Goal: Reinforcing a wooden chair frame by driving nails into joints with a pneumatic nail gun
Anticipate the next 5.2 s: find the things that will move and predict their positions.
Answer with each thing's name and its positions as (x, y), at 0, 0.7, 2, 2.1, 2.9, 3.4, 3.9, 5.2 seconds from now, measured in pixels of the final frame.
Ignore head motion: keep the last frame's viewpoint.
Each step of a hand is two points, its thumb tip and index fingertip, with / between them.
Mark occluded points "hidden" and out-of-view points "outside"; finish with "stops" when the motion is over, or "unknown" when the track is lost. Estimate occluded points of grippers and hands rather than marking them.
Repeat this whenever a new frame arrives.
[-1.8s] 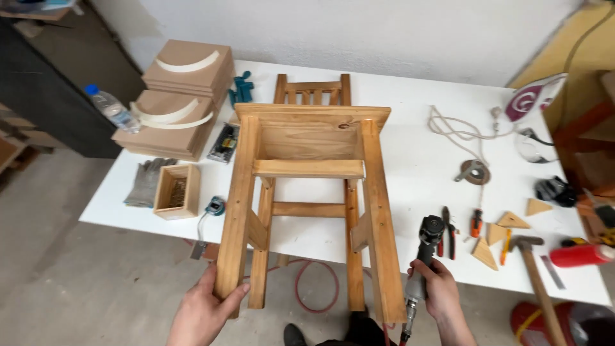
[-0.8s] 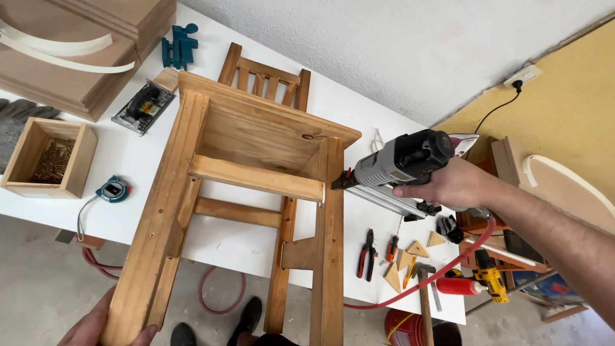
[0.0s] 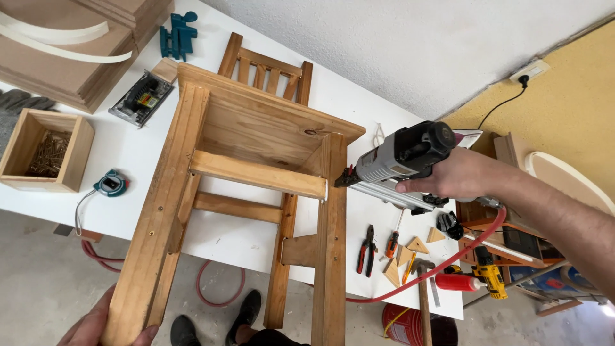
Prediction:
wooden chair: (259, 141) (262, 141) (267, 138) (268, 139) (270, 138) (257, 159) (259, 160) (263, 161)
pneumatic nail gun with red hose: (402, 165) (403, 173) (407, 172) (406, 173) (375, 134) (228, 102) (230, 94) (229, 109)
left hand: (154, 330)/(118, 278) (161, 327)/(124, 272) (164, 330)/(125, 272) (164, 330)/(125, 272) (167, 322)/(133, 273) (174, 319)/(140, 271) (181, 316)/(143, 271) (186, 314)/(148, 271)
right hand: (397, 189)/(411, 182) (399, 196)/(406, 188) (400, 196)/(400, 179) (399, 195)/(399, 179) (365, 167)/(409, 182) (238, 131)/(260, 129) (241, 128)/(270, 126) (241, 141)/(264, 142)

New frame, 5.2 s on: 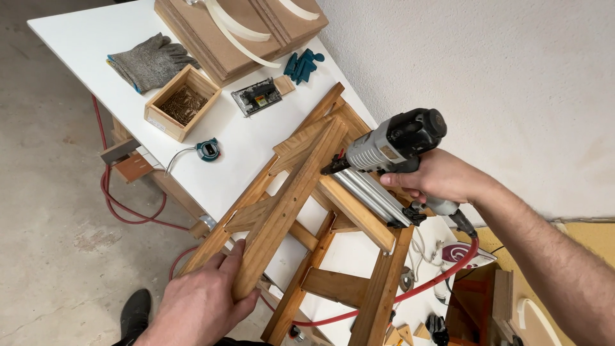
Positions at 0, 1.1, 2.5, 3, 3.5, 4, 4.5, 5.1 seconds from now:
wooden chair: (332, 192) (345, 181) (325, 168) (325, 168) (336, 172) (341, 172) (338, 171) (334, 167)
pneumatic nail gun with red hose: (389, 156) outside (382, 268) (364, 255) (377, 271) stops
left hand: (258, 292)/(237, 239) (218, 255)/(223, 234) unknown
right hand: (381, 180)/(397, 189) outside (365, 266)/(368, 266) (344, 255)/(353, 257) (363, 291)/(357, 286) outside/(359, 330) outside/(352, 333) outside/(347, 326)

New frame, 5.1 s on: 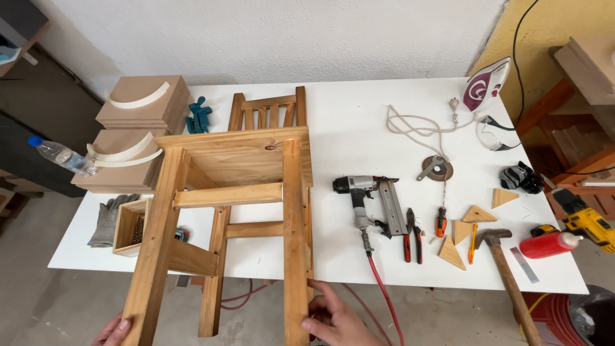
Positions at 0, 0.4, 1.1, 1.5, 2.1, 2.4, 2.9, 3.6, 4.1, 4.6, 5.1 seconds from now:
wooden chair: (240, 169) (238, 170) (230, 171) (225, 174) (207, 103) (225, 89) (234, 101) (231, 124) (229, 146) (226, 148) (218, 150)
left hand: (128, 320)/(132, 312) (123, 326)/(131, 322) (181, 171)/(182, 167) (173, 185)/(174, 178) (132, 136)/(119, 123) (155, 135)/(134, 116) (172, 149)/(144, 126) (187, 179)/(160, 166) (187, 201)/(172, 191) (189, 209)/(174, 199) (220, 300)/(211, 314)
right hand: (304, 321)/(304, 282) (306, 309)/(303, 288) (275, 300)/(300, 278) (288, 318)/(305, 291) (301, 278)/(323, 243) (303, 254)/(322, 226) (304, 246)/(326, 224) (307, 242)/(327, 234) (303, 247)/(321, 240) (323, 252)/(336, 232) (355, 218)/(363, 214)

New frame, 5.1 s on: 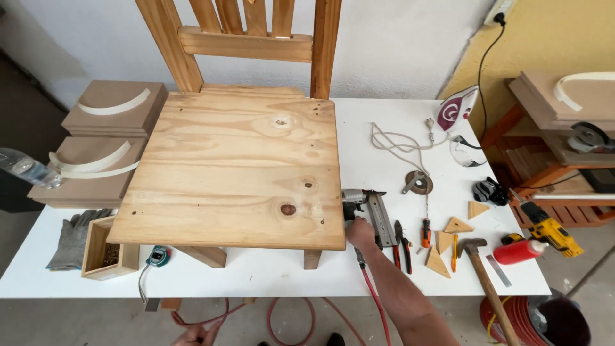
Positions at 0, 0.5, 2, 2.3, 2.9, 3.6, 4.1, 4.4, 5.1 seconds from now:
pneumatic nail gun with red hose: (363, 210) (427, 205) (344, 172) (357, 154) (342, 154) (200, 128) (80, 149) (84, 147) (75, 150)
left hand: (218, 321)/(209, 337) (308, 271)/(312, 250) (373, 195)/(338, 160) (374, 179)/(347, 138) (370, 178)/(338, 145) (216, 154)/(191, 106) (120, 160)/(112, 121) (124, 160)/(118, 117) (126, 164)/(126, 127)
right hand: (348, 230)/(355, 225) (432, 223)/(437, 224) (372, 211)/(405, 204) (375, 197)/(432, 189) (369, 197)/(409, 186) (235, 182)/(278, 167) (147, 185)/(173, 172) (150, 185)/(178, 173) (153, 191)/(177, 173)

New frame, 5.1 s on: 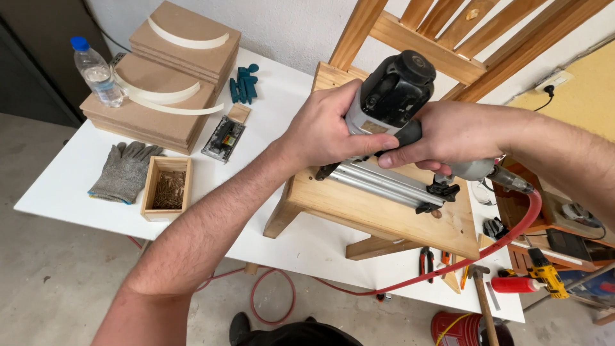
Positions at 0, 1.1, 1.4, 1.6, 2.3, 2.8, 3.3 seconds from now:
pneumatic nail gun with red hose: (389, 120) (397, 119) (427, 116) (513, 121) (498, 251) (408, 225) (385, 202)
left hand: (393, 142)/(378, 103) (398, 138)/(377, 104) (435, 137)/(414, 99) (522, 153)/(501, 101) (411, 162)/(399, 134) (400, 162)/(400, 134) (398, 160)/(399, 134)
right hand: (378, 169)/(435, 165) (384, 166)/(435, 161) (412, 164)/(462, 168) (489, 169)/(549, 177) (482, 260)/(483, 276) (408, 242)/(404, 233) (374, 212)/(380, 207)

